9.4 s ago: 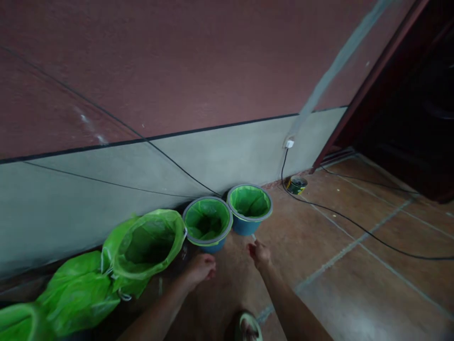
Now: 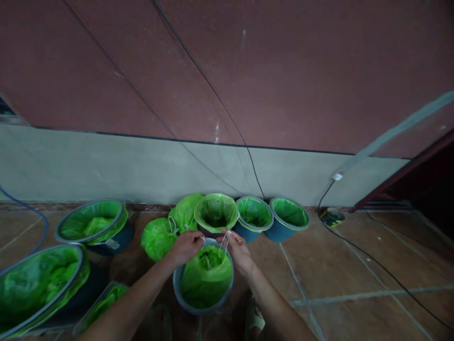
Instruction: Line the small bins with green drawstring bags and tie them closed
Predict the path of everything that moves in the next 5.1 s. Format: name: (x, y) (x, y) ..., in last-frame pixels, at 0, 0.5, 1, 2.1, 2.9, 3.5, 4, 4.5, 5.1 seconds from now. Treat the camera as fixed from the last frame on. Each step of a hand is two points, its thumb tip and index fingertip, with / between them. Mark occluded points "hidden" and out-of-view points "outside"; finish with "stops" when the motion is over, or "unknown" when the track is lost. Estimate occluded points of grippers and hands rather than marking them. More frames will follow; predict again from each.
left hand: (204, 239)/(205, 247) (210, 235)/(212, 231) (219, 241)/(219, 248) (218, 242)/(218, 249) (217, 249)/(218, 250) (214, 243)/(216, 247) (216, 243)/(218, 246) (207, 243)/(206, 248) (218, 237)/(215, 242)
right hand: (226, 232)/(219, 234) (206, 243)/(205, 250) (220, 230)/(219, 234) (221, 249)/(219, 253) (216, 252)/(213, 249) (221, 242)/(218, 241) (222, 242)/(218, 243) (231, 248)/(229, 252) (222, 240)/(218, 241)

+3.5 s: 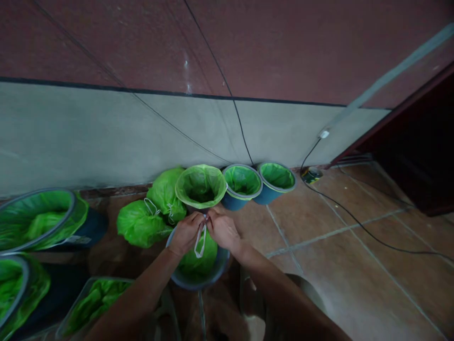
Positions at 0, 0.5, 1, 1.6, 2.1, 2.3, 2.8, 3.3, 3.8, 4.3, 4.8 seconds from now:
left hand: (203, 223)/(205, 226) (204, 223)/(207, 225) (194, 224)/(194, 229) (206, 217)/(204, 223) (211, 222)/(208, 224) (209, 221)/(205, 220) (202, 223)/(206, 219) (209, 223)/(209, 222) (198, 226)/(199, 229) (205, 251)/(204, 249) (203, 223)/(199, 237)
right hand: (211, 220)/(207, 219) (212, 220)/(207, 221) (222, 224)/(221, 227) (212, 220)/(207, 221) (210, 229)/(204, 226) (211, 223)/(209, 226) (212, 230)/(208, 232) (209, 225)/(206, 230) (220, 228)/(218, 230) (208, 257)/(202, 238) (208, 241)/(201, 238)

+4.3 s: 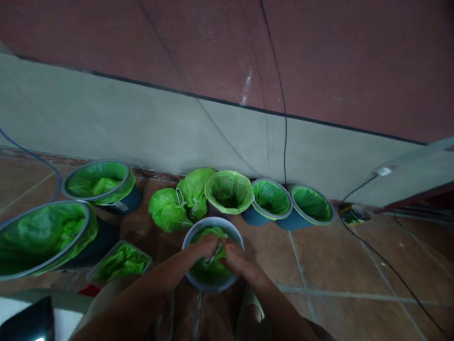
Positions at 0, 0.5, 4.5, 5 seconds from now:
filled green drawstring bag: (211, 260) (209, 264) (170, 203) (170, 203)
empty green drawstring bag: hidden hidden (123, 264) (157, 223)
left hand: (218, 254)/(219, 251) (225, 226)/(218, 238) (130, 247)/(131, 252) unknown
right hand: (221, 261)/(218, 240) (224, 245)/(217, 239) (144, 256)/(144, 237) (180, 205)/(184, 207)

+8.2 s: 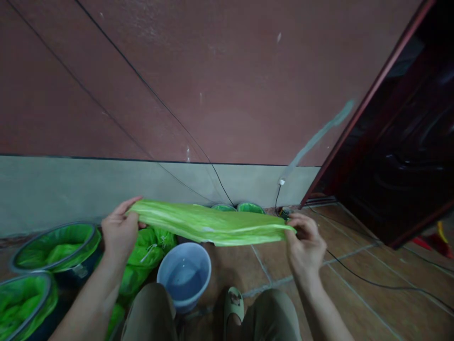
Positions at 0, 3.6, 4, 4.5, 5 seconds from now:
empty green drawstring bag: (211, 225) (161, 282) (161, 273) (184, 279) (183, 257)
left hand: (136, 216)/(136, 200) (117, 276)/(119, 270) (116, 273)/(118, 264) (127, 261)/(125, 248) unknown
right hand: (285, 229)/(285, 229) (224, 226)/(224, 226) (220, 236)/(216, 238) (234, 233)/(237, 231) (241, 233)/(240, 218)

